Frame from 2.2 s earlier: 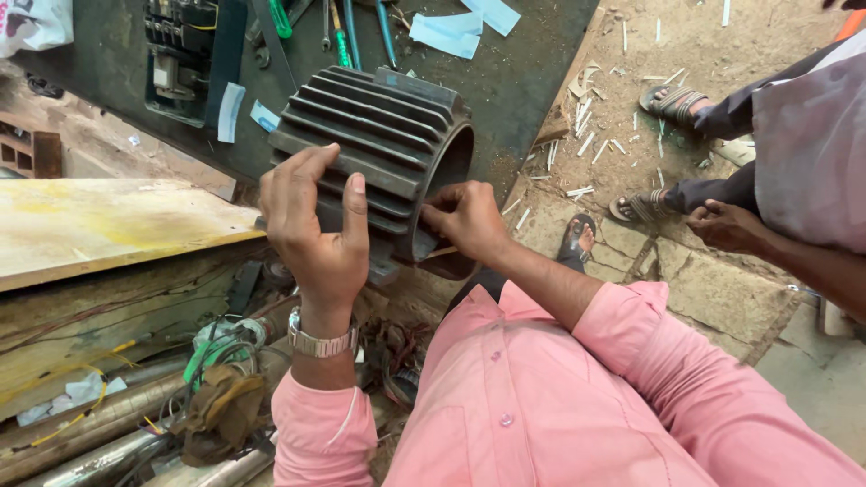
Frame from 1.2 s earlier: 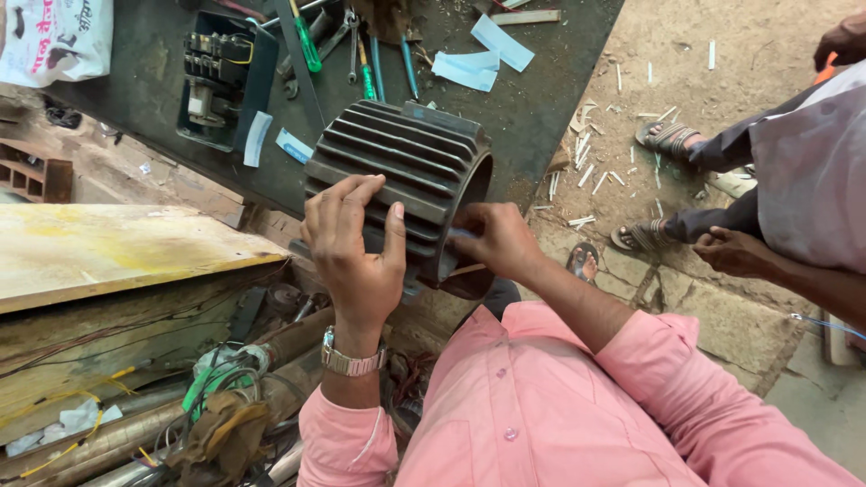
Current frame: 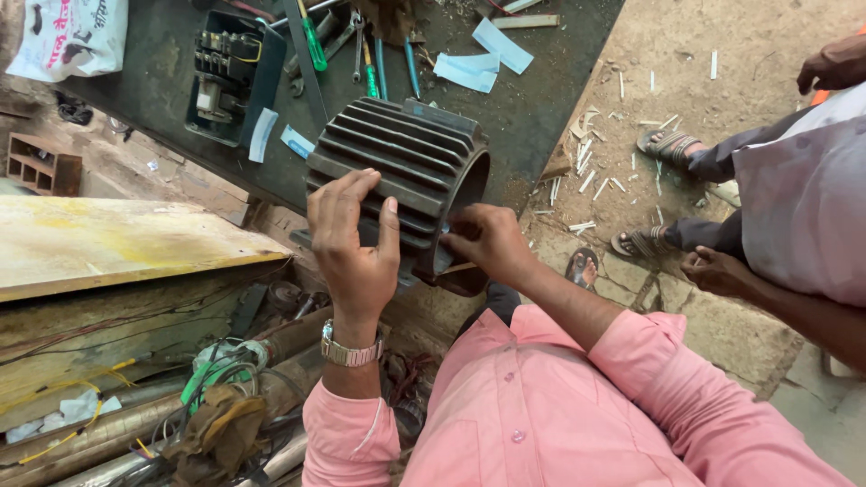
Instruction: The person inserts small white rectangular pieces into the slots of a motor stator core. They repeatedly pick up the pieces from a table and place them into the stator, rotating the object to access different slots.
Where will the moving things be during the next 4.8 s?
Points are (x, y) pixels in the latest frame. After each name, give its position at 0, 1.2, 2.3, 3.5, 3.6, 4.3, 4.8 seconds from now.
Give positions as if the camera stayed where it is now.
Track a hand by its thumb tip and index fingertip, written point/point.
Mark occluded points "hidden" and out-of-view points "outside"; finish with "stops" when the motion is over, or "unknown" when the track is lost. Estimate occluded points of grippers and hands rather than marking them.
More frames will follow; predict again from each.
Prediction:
finned motor stator housing: (398, 185) (378, 165) (491, 241) (452, 224) (456, 219) (388, 178) (388, 178)
white insulation paper piece: (464, 76) (464, 76) (464, 76) (460, 84) (460, 81) (449, 281) (517, 332)
left hand: (388, 199)/(374, 172) (369, 198)/(354, 174) (382, 215)/(389, 211) (397, 222)/(400, 226) (400, 221)/(402, 222) (445, 287)/(447, 271) (506, 329)/(504, 321)
right hand: (445, 239)/(450, 220) (442, 224)/(442, 212) (493, 280)/(502, 273) (480, 105)/(474, 74) (478, 102)/(475, 74) (499, 297)/(489, 259) (517, 356)/(522, 326)

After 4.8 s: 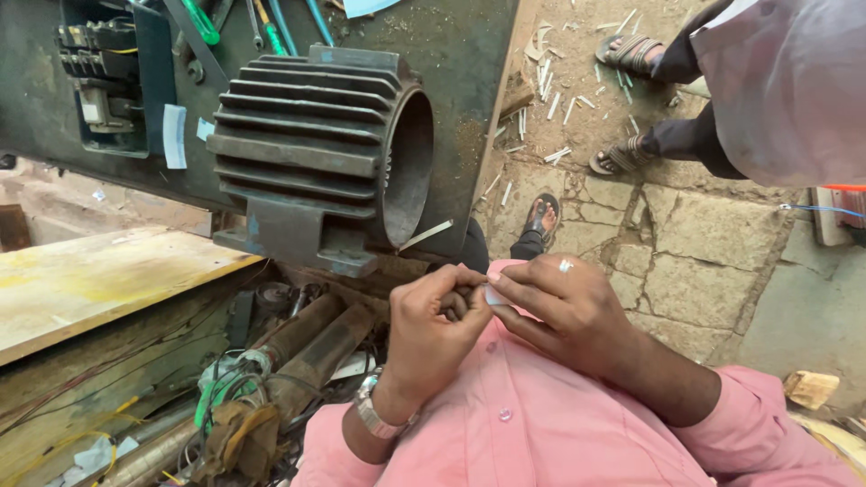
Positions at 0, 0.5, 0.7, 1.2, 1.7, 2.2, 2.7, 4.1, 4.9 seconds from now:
finned motor stator housing: (322, 156) (333, 156) (335, 163) (337, 167) (334, 159) (327, 168) (321, 170) (333, 168) (481, 223)
left hand: (483, 292)/(479, 284) (326, 176)/(312, 151) (324, 190)/(316, 161) (329, 199)/(318, 169) (401, 226)/(378, 182) (406, 234)/(383, 186) (397, 235)/(377, 190) (335, 221)/(330, 193) (339, 227)/(344, 214)
right hand: (500, 316)/(498, 285) (401, 210)/(405, 197) (397, 208)/(402, 198) (411, 212)/(408, 201) (423, 212)/(428, 198) (420, 213)/(421, 202) (426, 213)/(426, 201) (408, 212)/(430, 201) (500, 241)/(509, 212)

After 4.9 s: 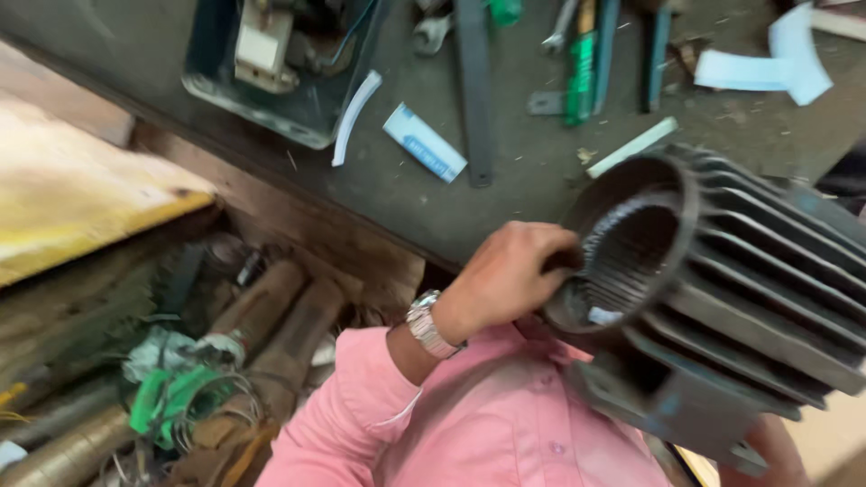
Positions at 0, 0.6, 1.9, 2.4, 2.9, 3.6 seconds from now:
finned motor stator housing: (704, 291) (721, 283) (708, 263) (680, 263) (831, 305) (756, 250)
white insulation paper piece: (741, 72) (741, 72) (741, 72) (741, 72) (741, 72) outside
white insulation paper piece: (801, 54) (801, 54) (801, 54) (801, 54) outside hidden
left hand: (565, 268)/(574, 252) (572, 248)/(566, 245) (566, 239)/(563, 231) (552, 240)/(549, 232) (702, 399)/(688, 380) (824, 336)/outside
right hand: (647, 286)/(660, 258) (682, 305)/(698, 284) (706, 289)/(712, 274) (819, 110)/(833, 81) outside outside

